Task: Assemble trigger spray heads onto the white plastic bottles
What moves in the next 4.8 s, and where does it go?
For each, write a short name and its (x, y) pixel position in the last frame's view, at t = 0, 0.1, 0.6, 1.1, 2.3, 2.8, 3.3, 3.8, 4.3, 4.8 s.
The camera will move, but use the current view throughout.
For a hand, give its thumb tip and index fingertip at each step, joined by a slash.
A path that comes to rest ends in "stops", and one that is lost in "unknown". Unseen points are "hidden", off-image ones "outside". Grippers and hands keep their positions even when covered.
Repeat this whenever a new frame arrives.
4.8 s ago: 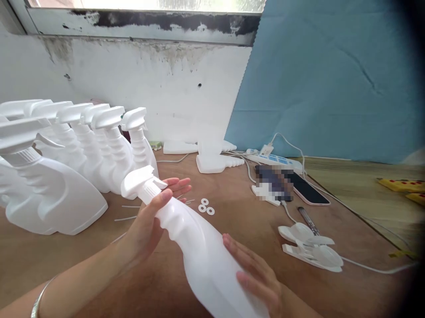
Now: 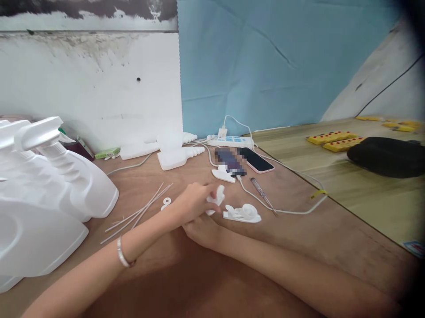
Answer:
white trigger spray head: (216, 199) (198, 194) (153, 229) (152, 240) (155, 244) (155, 243) (157, 241) (160, 242) (159, 239) (154, 233)
small white ring gasket: hidden hidden (164, 227) (156, 235) (160, 238) (160, 238) (160, 237) (162, 239) (160, 235) (157, 228)
thin white dip tube: (147, 207) (147, 207) (147, 207) (147, 207) (147, 207) (147, 207) (147, 207) (147, 207) (147, 207) (155, 183)
left hand: (219, 208)/(213, 199) (201, 199)/(195, 194) (157, 234)/(156, 220) (165, 245)/(163, 231) (161, 247)/(162, 245) (161, 246)/(160, 246) (162, 245)/(161, 238) (162, 247)/(163, 240) (157, 247)/(161, 238) (153, 237)/(155, 229)
right hand: (178, 218)/(174, 219) (179, 219)/(171, 219) (176, 227)/(169, 229) (168, 240)/(155, 237) (167, 245)/(161, 242) (167, 243)/(161, 241) (165, 246)/(159, 231) (173, 223)/(165, 215) (163, 193)/(158, 193) (162, 191)/(163, 191)

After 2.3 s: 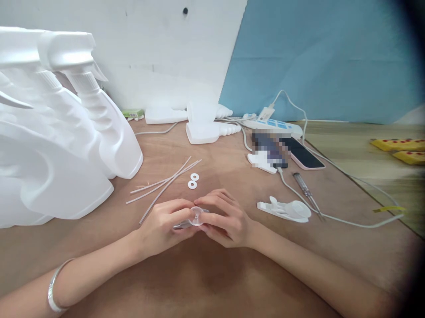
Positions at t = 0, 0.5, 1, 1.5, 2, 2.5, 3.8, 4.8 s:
white trigger spray head: (191, 219) (190, 218) (193, 217) (196, 219) (194, 215) (189, 207) (181, 199) (179, 199)
small white ring gasket: (197, 215) (196, 214) (198, 214) (198, 216) (196, 212) (192, 203) (186, 194) hidden
thin white dip tube: (165, 186) (165, 186) (165, 186) (165, 186) (165, 186) (197, 153) (221, 153) (245, 127)
left hand: (197, 224)/(198, 223) (197, 223)/(196, 223) (196, 222)/(198, 215) (197, 224)/(200, 217) (192, 223)/(197, 215) (187, 211)/(190, 204) (183, 201)/(183, 194) (181, 201)/(184, 198)
right hand: (205, 224)/(198, 220) (203, 222)/(197, 218) (202, 225)/(201, 208) (214, 203)/(206, 192) (193, 166)/(186, 166) (198, 164)/(198, 164) (194, 176)/(194, 182) (188, 183)/(188, 188)

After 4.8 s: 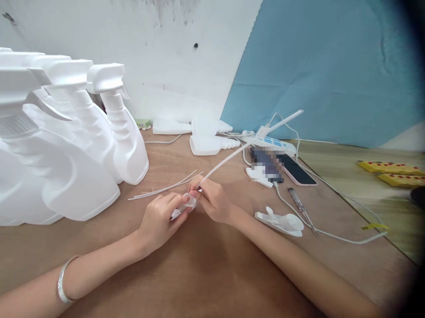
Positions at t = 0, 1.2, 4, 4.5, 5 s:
white plastic bottle body: (211, 145) (211, 145) hidden (257, 145) (246, 176)
white trigger spray head: (184, 206) (185, 207) (186, 208) (172, 197) (168, 195)
thin white dip tube: (246, 146) (221, 150) hidden hidden hidden
left hand: (186, 208)/(188, 205) (187, 213)/(186, 207) (186, 212)/(188, 201) (182, 196)/(172, 185) (181, 190)/(173, 184)
right hand: (193, 192)/(193, 196) (199, 190)/(190, 181) unknown

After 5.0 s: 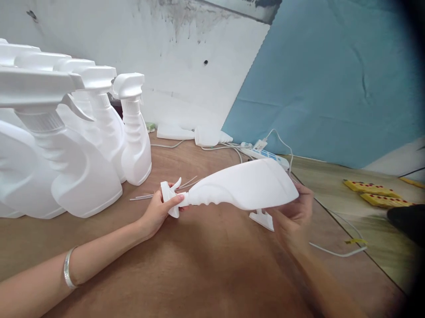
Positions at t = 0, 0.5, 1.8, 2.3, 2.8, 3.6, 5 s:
white plastic bottle body: (246, 185) (250, 194) (243, 193) (255, 201) (248, 201) (246, 194) (241, 194)
left hand: (185, 194)/(177, 187) (189, 200)/(182, 194) (189, 204)/(179, 189) (189, 202)/(183, 186) (191, 208)/(184, 191) (186, 202)/(180, 192) (187, 197)/(181, 193)
right hand: (265, 206)/(292, 185) (283, 199)/(286, 195) (291, 199)/(281, 195) (286, 217)/(297, 211) (284, 203)/(278, 192) (280, 208)/(281, 180) (283, 192)/(272, 184)

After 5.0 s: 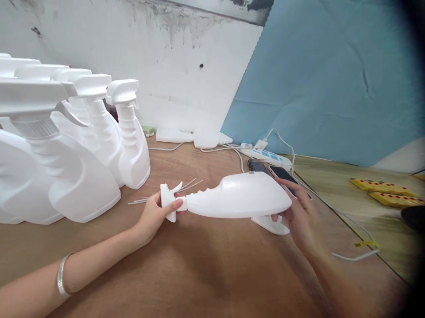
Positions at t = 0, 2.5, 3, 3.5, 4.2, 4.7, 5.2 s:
white plastic bottle body: (240, 196) (185, 152) (154, 158) stops
white trigger spray head: (170, 201) (201, 94) (160, 102) (147, 99) stops
white trigger spray head: (271, 224) (271, 224) (271, 224) (271, 224) (267, 222) (191, 220) (189, 224)
small white ring gasket: hidden (191, 204) hidden hidden (189, 222) stops
left hand: (183, 200)/(179, 196) (187, 225)/(182, 200) (187, 228)/(188, 206) (193, 240)/(196, 215) (187, 221)/(190, 220) (188, 215)/(186, 216) (192, 218)/(187, 216)
right hand: (283, 193)/(272, 185) (178, 130)/(189, 115) (147, 129)/(160, 117) (132, 144)/(171, 122) (269, 230)/(267, 217) (192, 226)/(195, 212) (188, 228)/(191, 210)

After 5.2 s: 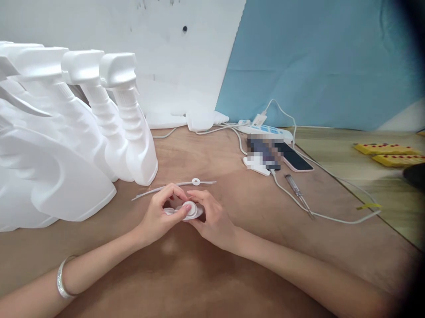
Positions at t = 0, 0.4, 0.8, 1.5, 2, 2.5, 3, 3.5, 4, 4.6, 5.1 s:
thin white dip tube: (173, 185) (173, 185) (173, 185) (173, 185) (173, 185) (173, 185) (173, 185) (172, 189) (224, 176) (223, 170) (252, 146)
left hand: (189, 204)/(185, 203) (193, 217)/(188, 207) (189, 221)/(186, 216) (191, 220)/(191, 217) (189, 217)/(185, 215) (188, 215)/(189, 210) (187, 217)/(189, 213) (184, 220)/(192, 213) (189, 211)/(190, 206) stops
right hand: (187, 214)/(187, 196) (188, 214)/(191, 208) (188, 221)/(187, 216) (191, 216)/(189, 217) (189, 218)/(188, 216) (189, 217)/(190, 212) (203, 206)/(194, 199) (206, 183)/(202, 184) (208, 186)/(211, 188) (197, 199)/(199, 197) (196, 202)/(196, 205)

